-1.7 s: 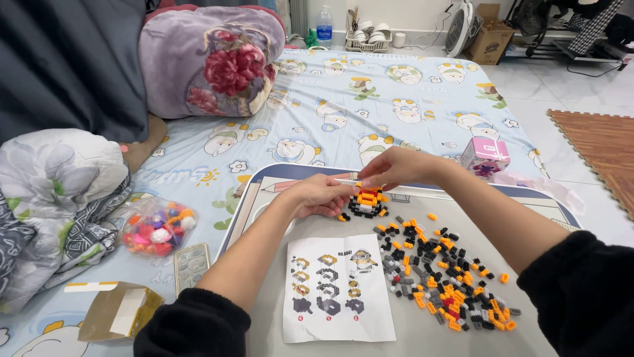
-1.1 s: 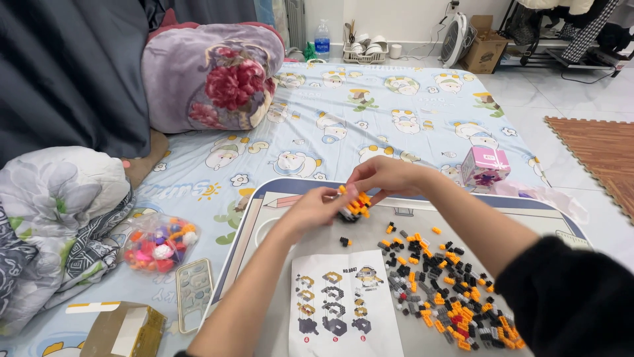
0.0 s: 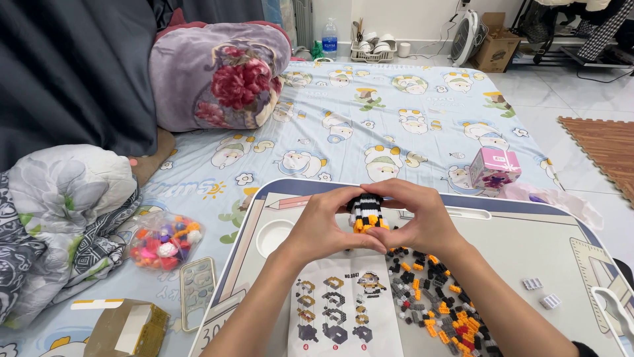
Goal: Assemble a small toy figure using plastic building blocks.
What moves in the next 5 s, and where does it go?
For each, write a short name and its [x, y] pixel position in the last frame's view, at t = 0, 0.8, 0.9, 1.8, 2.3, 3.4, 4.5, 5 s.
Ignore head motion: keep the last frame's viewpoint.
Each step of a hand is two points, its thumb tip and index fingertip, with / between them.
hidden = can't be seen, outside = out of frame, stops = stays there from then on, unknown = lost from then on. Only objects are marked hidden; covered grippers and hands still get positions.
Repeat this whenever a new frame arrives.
orange and black block figure: [368, 212] [366, 206] [367, 206] [366, 204] [350, 208] [360, 208] stops
small orange brick: hidden hidden hidden [396, 232] [394, 233] [378, 206] [379, 206] hidden
left hand: [385, 250]/[373, 197] [377, 237]/[370, 189] [377, 235]/[370, 189] [381, 232]/[372, 188] [353, 193]/[346, 198] [375, 207]/[377, 197] [381, 196]/[374, 183] [353, 253]/[355, 240]
right hand: [366, 235]/[365, 188] [375, 229]/[366, 178] [375, 229]/[368, 179] [381, 223]/[374, 171] [396, 241]/[392, 231] [380, 216]/[377, 205] [382, 214]/[377, 203] [382, 198]/[376, 187]

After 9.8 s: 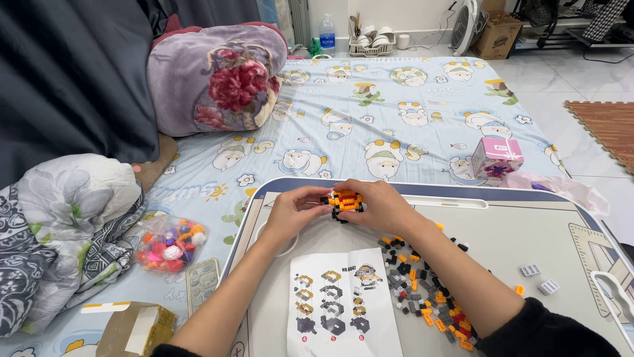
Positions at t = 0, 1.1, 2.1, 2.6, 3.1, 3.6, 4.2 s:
orange and black block figure: [347, 204] [333, 211] [332, 218] [327, 221] [323, 224] stops
left hand: [331, 213]/[329, 191] [332, 210]/[333, 196] [334, 213]/[335, 205] [334, 216]/[334, 208] stops
right hand: [341, 218]/[338, 189] [342, 223]/[342, 193] [402, 256]/[400, 255] [395, 263]/[399, 264] [403, 264]/[400, 267] [410, 258]/[400, 266] [412, 251]/[404, 263]

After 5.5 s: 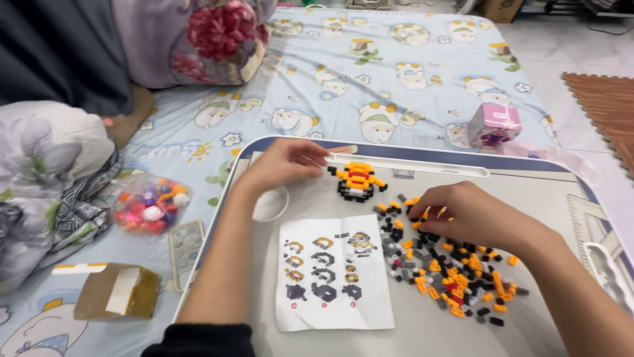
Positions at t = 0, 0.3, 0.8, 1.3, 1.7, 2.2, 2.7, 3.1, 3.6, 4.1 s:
small gray brick: hidden hidden hidden [401, 180] [401, 189] [401, 198] [402, 206] [406, 193] [411, 179] [416, 165]
small gray brick: hidden hidden hidden hidden hidden hidden hidden hidden [414, 177] [421, 164]
left hand: [320, 174]/[329, 156] [357, 222]/[341, 222] [333, 258]/[319, 242] [403, 191]/[402, 171] [362, 198]/[378, 192] [370, 212]/[379, 203] [397, 212]/[403, 201] [386, 173]/[392, 162] [386, 169]/[395, 158] [417, 164]/[418, 157]
right hand: [424, 227]/[411, 221] [417, 237]/[408, 234] [405, 233]/[404, 243] [406, 178]/[409, 185] [401, 222]/[395, 220] [413, 253]/[409, 253] [387, 256]/[385, 250] [401, 212]/[398, 204] [420, 186]/[414, 173] [425, 165]/[420, 162]

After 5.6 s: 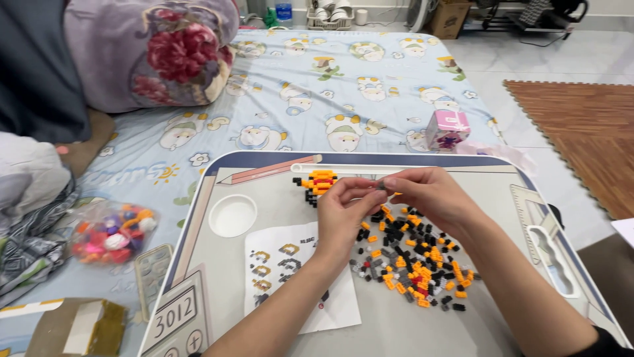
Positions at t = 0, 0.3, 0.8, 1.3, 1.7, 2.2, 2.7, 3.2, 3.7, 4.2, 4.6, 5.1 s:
left hand: [386, 192]/[373, 182] [385, 192]/[373, 185] [387, 193]/[375, 185] [385, 193]/[374, 186] [383, 191]/[371, 184] [383, 191]/[373, 186] [394, 188]/[379, 179] [385, 184]/[379, 173] [380, 182]/[381, 172] stops
right hand: [384, 183]/[379, 182] [387, 180]/[378, 183] [385, 181]/[378, 183] [384, 182]/[378, 183] [382, 182]/[380, 178] [386, 180]/[381, 182] [385, 182]/[378, 178] [405, 237]/[403, 233] [413, 238]/[411, 234] [372, 263]/[372, 259] [357, 269]/[355, 263] [368, 247]/[364, 240]

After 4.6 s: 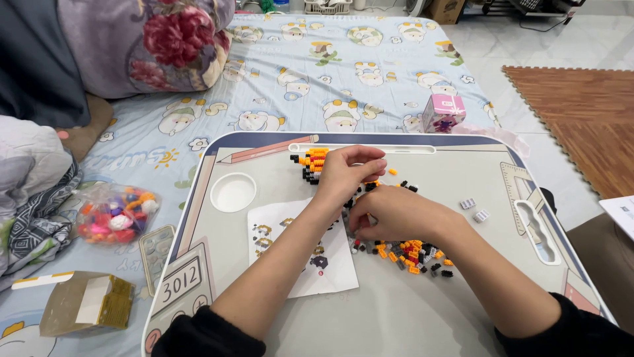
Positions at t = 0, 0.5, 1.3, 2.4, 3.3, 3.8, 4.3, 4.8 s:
small gray brick: hidden hidden [377, 154] hidden [404, 154] [401, 157] [397, 162] [395, 162]
small gray brick: hidden hidden [378, 155] hidden [406, 151] [403, 156] [399, 161] [397, 161]
small gray brick: hidden hidden hidden [404, 175] [410, 156] [407, 157] [402, 162] [400, 161]
left hand: [383, 165]/[382, 154] [386, 163]/[385, 152] [376, 155]/[380, 147] [372, 215]/[377, 208] [405, 161]/[400, 146] [401, 166]/[400, 150] [397, 170]/[398, 158] [395, 170]/[396, 160]
right hand: [358, 242]/[355, 236] [368, 221]/[364, 215] [399, 184]/[397, 170] [407, 173]/[403, 168] [417, 155]/[413, 149] [416, 157]/[408, 155] [410, 161]/[401, 160] [408, 162]/[402, 159]

